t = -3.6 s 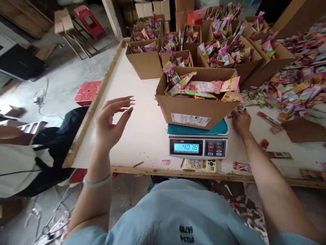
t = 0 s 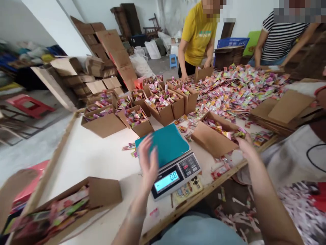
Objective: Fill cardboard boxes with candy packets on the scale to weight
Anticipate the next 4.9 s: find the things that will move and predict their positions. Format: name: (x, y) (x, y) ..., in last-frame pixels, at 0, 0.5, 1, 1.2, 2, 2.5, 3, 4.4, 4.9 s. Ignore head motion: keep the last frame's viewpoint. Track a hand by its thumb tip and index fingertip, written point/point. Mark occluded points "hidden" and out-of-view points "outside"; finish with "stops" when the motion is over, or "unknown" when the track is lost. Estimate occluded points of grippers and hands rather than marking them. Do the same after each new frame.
cardboard candy box with white label: (71, 211) (71, 211) (71, 211) (71, 211) outside outside outside hidden hidden
plain cardboard candy box: hidden (210, 129) (156, 141) stops

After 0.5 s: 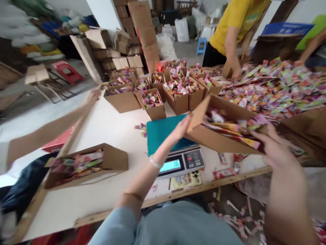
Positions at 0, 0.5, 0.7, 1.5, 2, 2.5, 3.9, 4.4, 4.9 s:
cardboard candy box with white label: (87, 165) (87, 165) (87, 165) (52, 189) (46, 183) (46, 183) hidden hidden hidden
plain cardboard candy box: (227, 128) (167, 125) stops
yellow candy packet: hidden hidden hidden hidden hidden hidden hidden (212, 102) (175, 115)
right hand: (254, 136)/(259, 131) (186, 111)/(196, 86) (192, 97)/(197, 80) (180, 122)/(174, 113) (171, 116)/(173, 113) unknown

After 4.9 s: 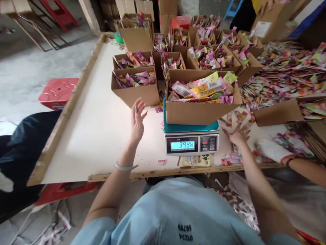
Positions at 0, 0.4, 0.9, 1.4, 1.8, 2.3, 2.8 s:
plain cardboard candy box: (201, 99) (201, 99) (201, 99) (201, 99) (201, 99) (198, 103) (86, 129)
orange candy packet: hidden (233, 139) (245, 52) (200, 86) (200, 86) (200, 86) hidden
left hand: (134, 109)/(141, 99) (135, 109)/(141, 100) (139, 106)/(144, 98) (136, 110)/(141, 103) (148, 114)/(148, 103) (171, 126)/(166, 103) (95, 144)/(91, 141)
right hand: (230, 119)/(240, 117) (230, 131)/(239, 132) (236, 66)/(235, 64) (217, 109)/(225, 105) (220, 121)/(226, 119) (234, 88)/(219, 87) (102, 117)/(99, 114)

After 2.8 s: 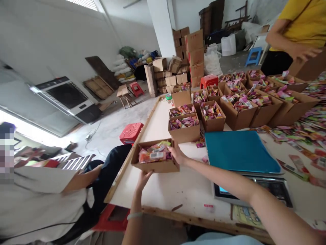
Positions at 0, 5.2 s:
right hand: (165, 148)/(162, 145) outside

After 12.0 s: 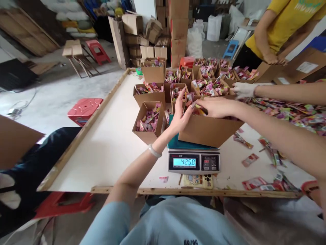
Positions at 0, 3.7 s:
left hand: (189, 110)/(183, 89) (172, 180)/(175, 180)

